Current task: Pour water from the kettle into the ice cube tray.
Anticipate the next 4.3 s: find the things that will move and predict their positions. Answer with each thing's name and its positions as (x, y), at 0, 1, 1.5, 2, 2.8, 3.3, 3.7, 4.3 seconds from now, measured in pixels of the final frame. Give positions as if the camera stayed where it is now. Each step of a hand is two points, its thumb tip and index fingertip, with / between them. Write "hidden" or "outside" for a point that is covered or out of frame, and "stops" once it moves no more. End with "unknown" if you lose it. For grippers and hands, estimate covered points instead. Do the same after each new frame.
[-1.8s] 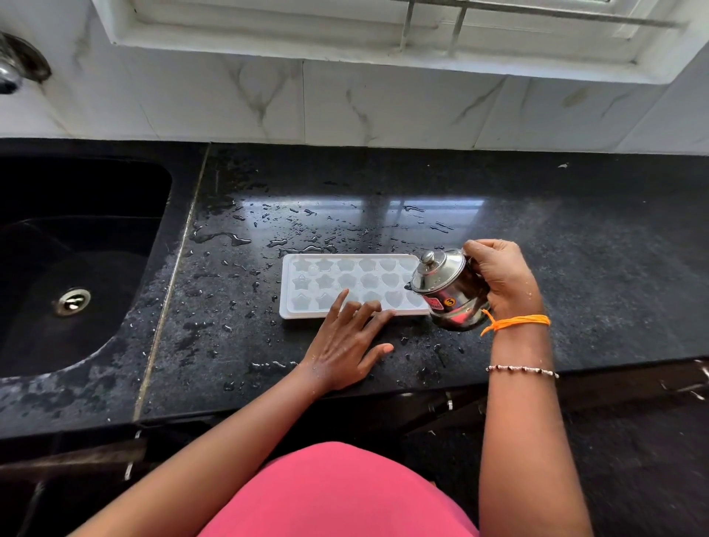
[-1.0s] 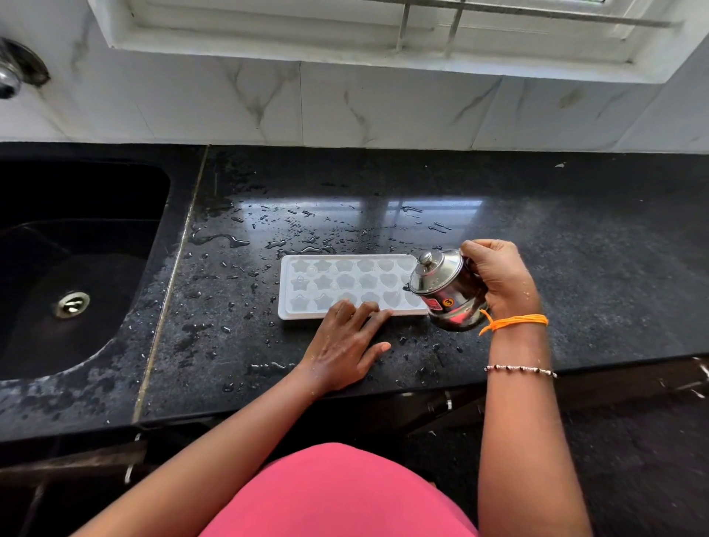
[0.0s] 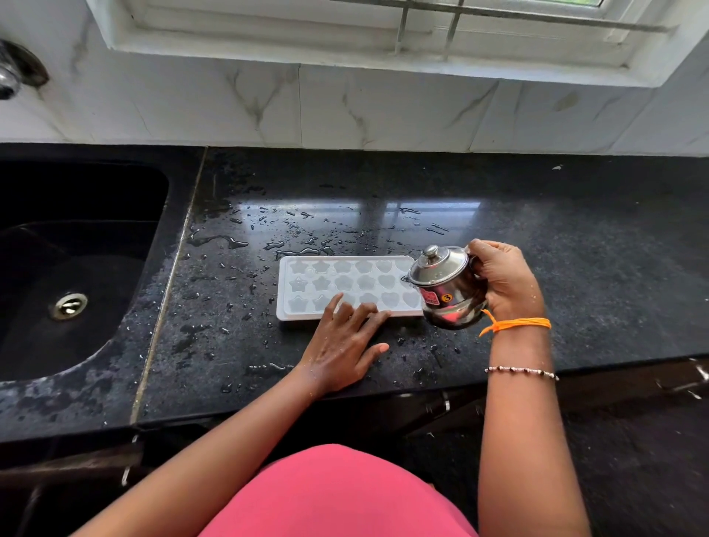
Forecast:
small steel kettle: (448, 286) (464, 298) (464, 298) (464, 298) (464, 277) (465, 264) (461, 268) (463, 272)
left hand: (385, 342)/(381, 311) (397, 348)/(392, 314) (396, 348)/(391, 314) (396, 348)/(391, 314) (396, 348)/(391, 314) (396, 348)/(391, 314) (396, 349)/(391, 314) (348, 309)/(341, 279)
right hand: (462, 247)/(463, 255) (475, 254)/(483, 266) (473, 255)/(482, 266) (474, 255)/(478, 264) (496, 247)/(498, 252) (487, 257)/(481, 271) (477, 274)/(467, 282) (480, 310)/(478, 310)

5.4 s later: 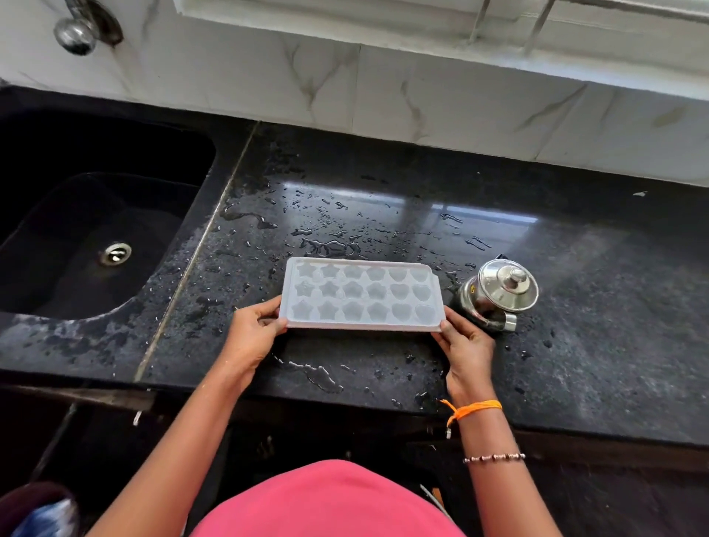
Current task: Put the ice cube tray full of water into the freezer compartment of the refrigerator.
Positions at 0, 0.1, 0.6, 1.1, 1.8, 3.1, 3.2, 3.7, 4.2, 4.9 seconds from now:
white ice cube tray: (361, 293) (354, 295) (281, 321) (195, 468) outside hidden hidden hidden hidden hidden
left hand: (286, 322)/(289, 295) (279, 331)/(279, 302) (209, 399)/(192, 363) outside outside unknown
right hand: (440, 323)/(442, 308) (435, 319)/(436, 305) (371, 305)/(367, 288) (299, 381)/(288, 369) (215, 527)/(191, 516) unknown

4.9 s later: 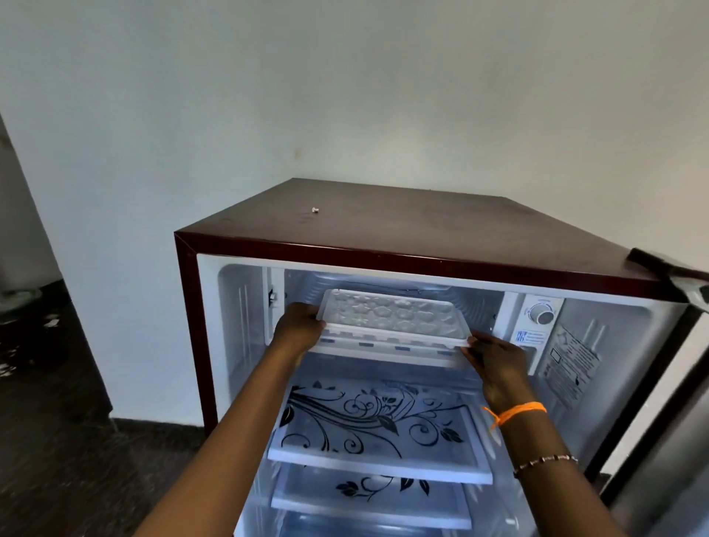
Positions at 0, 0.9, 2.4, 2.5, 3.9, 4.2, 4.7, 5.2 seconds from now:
maroon refrigerator door: (670, 454) (670, 454) (670, 454) (670, 454) outside (482, 520) (448, 431) (446, 404)
left hand: (319, 325)/(329, 324) (331, 305)/(317, 290) unknown
right hand: (467, 341)/(467, 333) (450, 328)/(447, 318) unknown

